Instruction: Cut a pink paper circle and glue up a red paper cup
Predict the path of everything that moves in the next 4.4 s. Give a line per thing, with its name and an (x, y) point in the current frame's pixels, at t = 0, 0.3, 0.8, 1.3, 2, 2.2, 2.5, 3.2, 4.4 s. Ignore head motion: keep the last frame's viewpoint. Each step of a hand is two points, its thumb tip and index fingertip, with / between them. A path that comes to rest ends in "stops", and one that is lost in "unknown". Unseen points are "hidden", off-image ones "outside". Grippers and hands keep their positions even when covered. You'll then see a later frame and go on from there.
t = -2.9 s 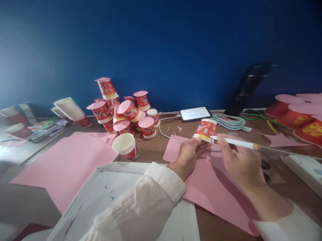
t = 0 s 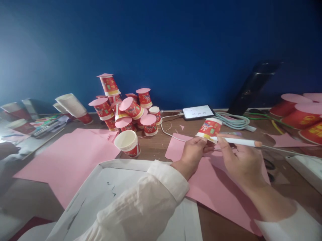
white pen with orange end: (236, 141) (235, 141) (245, 141) (238, 141) (243, 143) (240, 142) stops
left hand: (212, 136)/(212, 141) (211, 137)/(212, 140) (211, 136)/(213, 140) (210, 137)/(212, 141) (207, 135)/(209, 139) (205, 134)/(207, 137) (204, 134)/(207, 137) (204, 136)/(209, 137) (202, 137)/(209, 138)
right hand: (220, 139)/(218, 137) (219, 139)/(218, 136) (226, 137)/(222, 134) (221, 139)/(219, 136) (227, 138)/(224, 133) stops

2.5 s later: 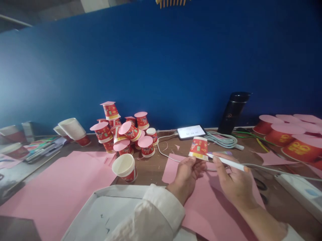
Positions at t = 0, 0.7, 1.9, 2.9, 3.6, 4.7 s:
white pen with orange end: (227, 162) (226, 162) (226, 162) (229, 162) (231, 162) (235, 161)

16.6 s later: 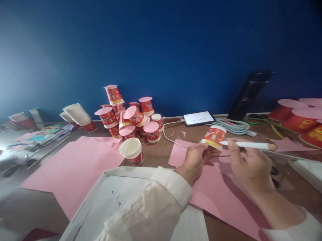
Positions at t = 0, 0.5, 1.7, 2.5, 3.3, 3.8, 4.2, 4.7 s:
white pen with orange end: (248, 145) (246, 145) (244, 147) (242, 147) (247, 148) (242, 148) stops
left hand: (209, 144)/(214, 146) (216, 143)/(216, 149) (221, 144)/(219, 150) (215, 142)/(216, 145) (212, 141)/(214, 143) (215, 141)/(216, 143) (217, 142)/(217, 145) (219, 143)/(218, 148)

